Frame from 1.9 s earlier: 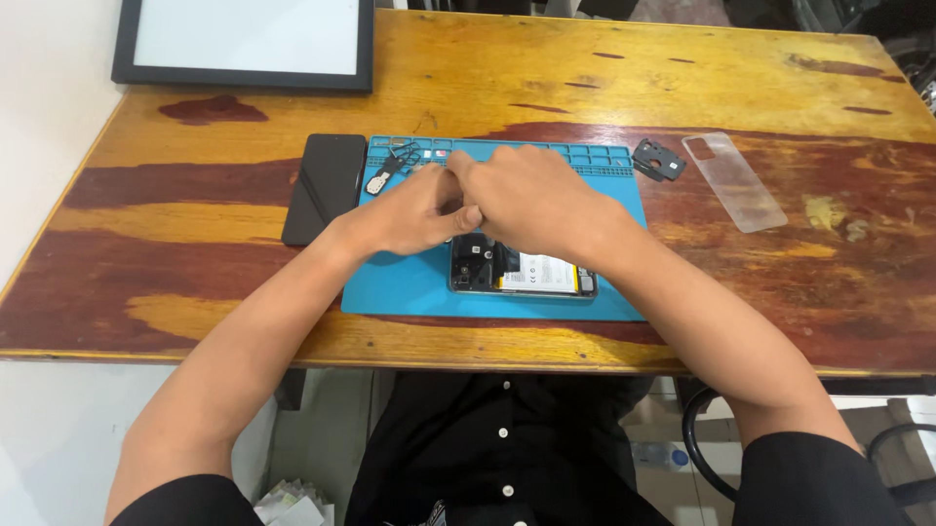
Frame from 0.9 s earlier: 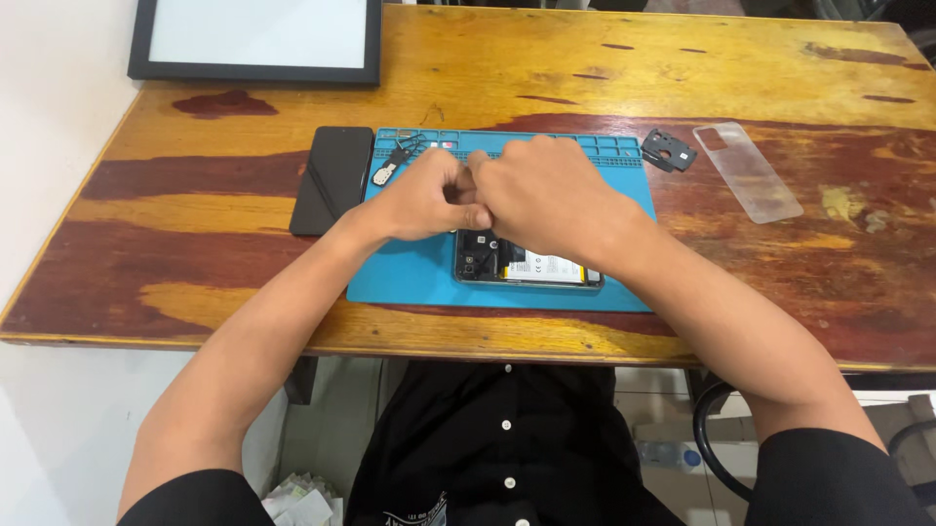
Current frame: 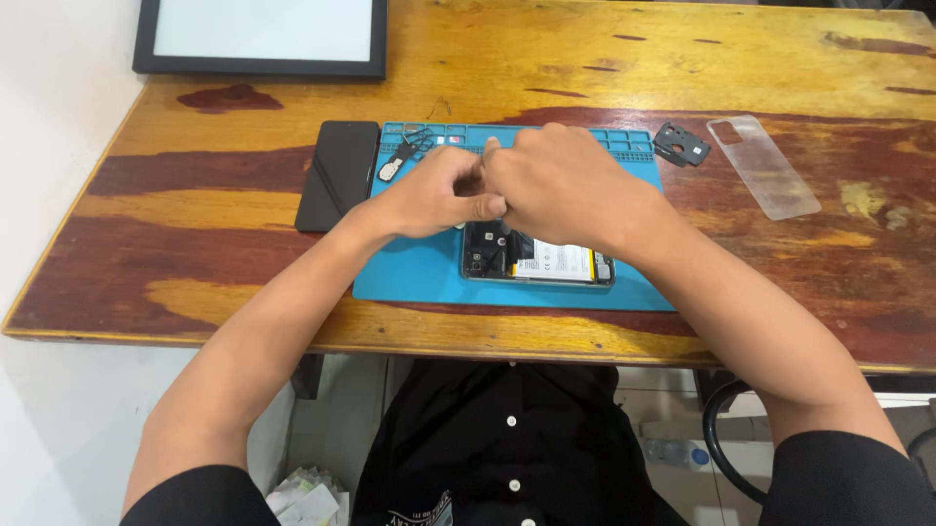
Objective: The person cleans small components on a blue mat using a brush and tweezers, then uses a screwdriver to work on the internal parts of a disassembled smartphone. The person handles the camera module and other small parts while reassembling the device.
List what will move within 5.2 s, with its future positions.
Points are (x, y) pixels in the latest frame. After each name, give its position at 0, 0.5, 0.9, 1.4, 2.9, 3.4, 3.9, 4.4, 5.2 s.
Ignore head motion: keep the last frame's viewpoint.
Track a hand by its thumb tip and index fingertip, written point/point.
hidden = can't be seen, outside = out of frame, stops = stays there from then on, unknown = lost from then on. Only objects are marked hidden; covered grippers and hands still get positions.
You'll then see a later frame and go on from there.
left hand: (499, 212)/(485, 208) (495, 224)/(486, 243) (498, 225)/(496, 236) (497, 214)/(500, 234) (502, 251)/(504, 234) (495, 249)/(494, 221) (494, 258)/(479, 225) (487, 259)/(490, 231) (501, 254)/(498, 221)
right hand: (508, 192)/(505, 169) (491, 201)/(524, 209) (480, 194)/(513, 209) (508, 207)/(501, 205) (476, 205)/(503, 192) (485, 209)/(495, 183) (493, 224)/(493, 170) (493, 226)/(496, 184) (470, 204)/(503, 180)

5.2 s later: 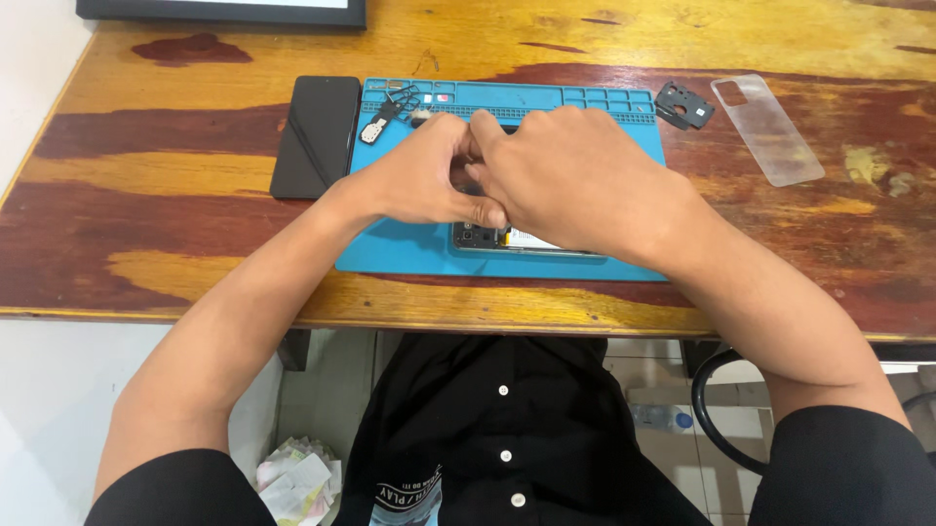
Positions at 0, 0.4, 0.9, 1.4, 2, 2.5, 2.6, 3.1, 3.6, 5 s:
gray precision screwdriver: hidden hidden hidden (487, 223) (489, 222) (490, 222) (490, 221) hidden hidden (499, 199)
left hand: (505, 228)/(500, 192) (503, 221)/(493, 198) (497, 200)/(462, 211) (497, 202)/(472, 208) (495, 202)/(481, 200) (491, 202)/(493, 183) (491, 200)/(493, 180) (457, 76)/(455, 158) (473, 121)/(445, 147) (458, 155)/(456, 146)
right hand: (473, 173)/(508, 147) (470, 167)/(502, 146) (470, 177)/(488, 143) (483, 187)/(495, 139) (485, 192)/(490, 141) (506, 191)/(500, 150) (509, 188)/(500, 148) (454, 201)/(523, 203) (477, 221)/(515, 180) (496, 226)/(492, 193)

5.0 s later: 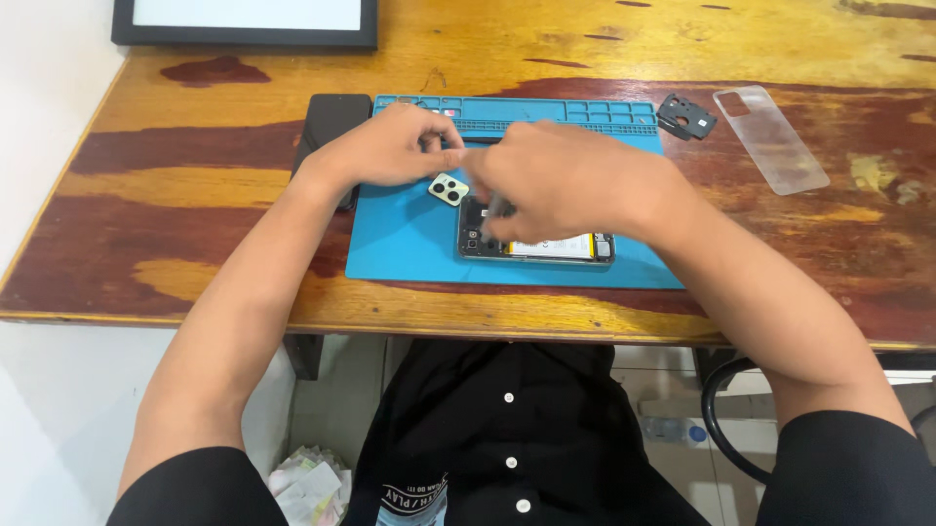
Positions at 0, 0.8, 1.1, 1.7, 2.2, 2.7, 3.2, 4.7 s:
gray precision screwdriver: (494, 207) hidden hidden hidden (487, 221) (475, 220) (478, 219) (478, 230)
right hand: (491, 233)/(488, 202) (478, 230)/(484, 206) (481, 227)/(497, 196) (491, 230)/(505, 208) (496, 232)/(482, 215) (487, 228)/(474, 211) (483, 231)/(478, 212) (489, 238)/(493, 225)

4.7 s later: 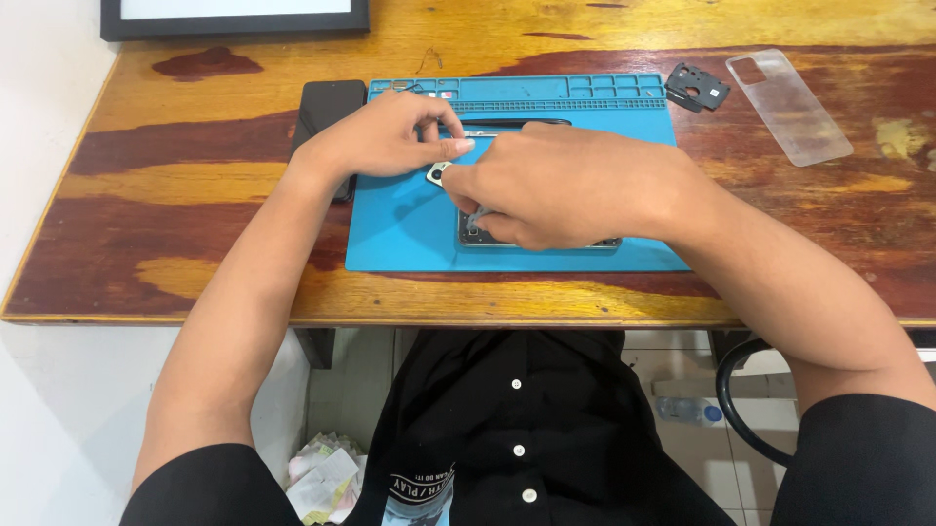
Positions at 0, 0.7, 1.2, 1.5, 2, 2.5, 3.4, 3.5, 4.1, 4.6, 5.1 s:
gray precision screwdriver: (477, 216) (478, 216) (477, 218) (478, 214) (476, 204) (473, 195) (475, 204) hidden hidden hidden (477, 196)
left hand: (465, 154)/(456, 141) (465, 155)/(456, 142) (465, 154)/(456, 141) (466, 156)/(455, 142) (454, 155)/(457, 141) (441, 155)/(451, 143) (449, 156)/(456, 141) stops
right hand: (489, 224)/(492, 211) (494, 224)/(500, 213) (488, 232)/(489, 215) (486, 225)/(484, 211) (458, 195)/(452, 175) (455, 223)/(424, 180) (460, 231)/(435, 178) (455, 199)/(450, 176) (469, 220)/(426, 184) (468, 219)/(437, 184) (481, 219)/(476, 204)

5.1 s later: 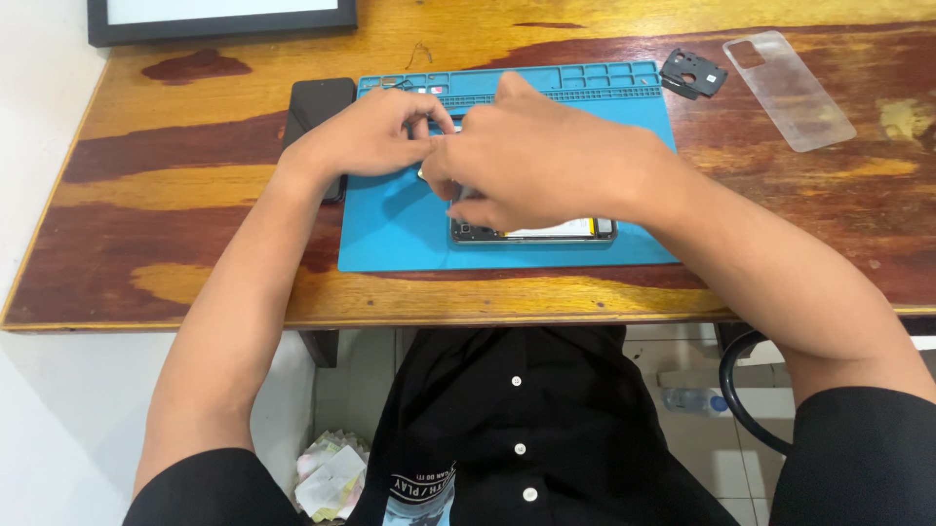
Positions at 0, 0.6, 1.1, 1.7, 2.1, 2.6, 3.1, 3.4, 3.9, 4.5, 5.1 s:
gray precision screwdriver: (468, 193) (473, 174) hidden hidden hidden hidden hidden hidden hidden hidden hidden
left hand: (444, 149)/(447, 136) (432, 154)/(446, 136) (436, 153)/(445, 137) (436, 157)/(443, 137) (430, 163)/(446, 137) (435, 153)/(447, 134) (436, 158)/(444, 145) (440, 157)/(445, 144) stops
right hand: (472, 216)/(468, 201) (465, 195)/(464, 183) (447, 191)/(456, 182) (427, 215)/(422, 177) (474, 187)/(448, 154) (447, 197)/(430, 156) (446, 194)/(462, 180) (458, 180)/(481, 171) (457, 181)/(485, 176) (473, 189)/(459, 152) (466, 171)/(450, 153)

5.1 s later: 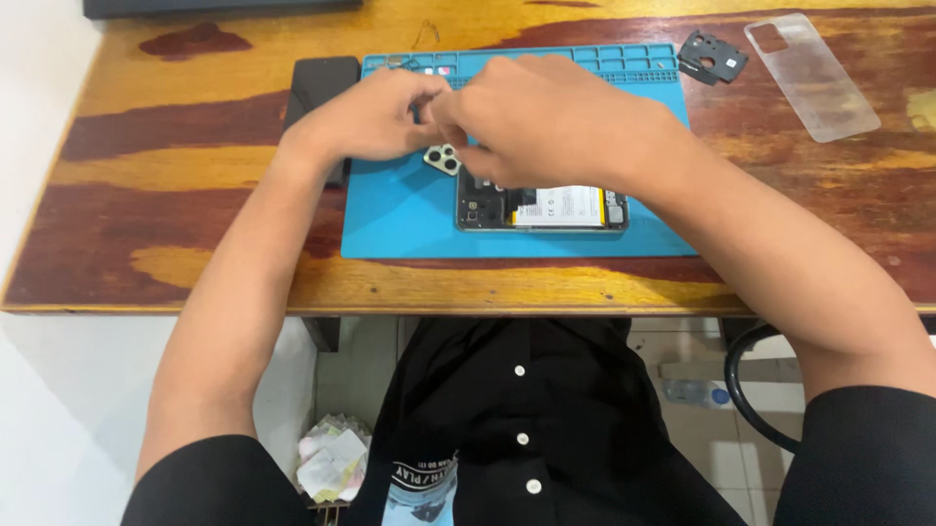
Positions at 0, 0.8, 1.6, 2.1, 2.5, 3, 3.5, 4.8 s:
gray precision screwdriver: hidden (482, 165) (599, 32) (640, 92) (671, 81) (686, 94) (649, 118) (651, 114)
right hand: (475, 151)/(458, 132) (484, 181)/(434, 131) (586, 58)/(575, 14) (634, 68)/(642, 78) (666, 99)/(647, 85) (677, 110)/(682, 97) (648, 115)/(666, 101) (634, 136)/(614, 89)

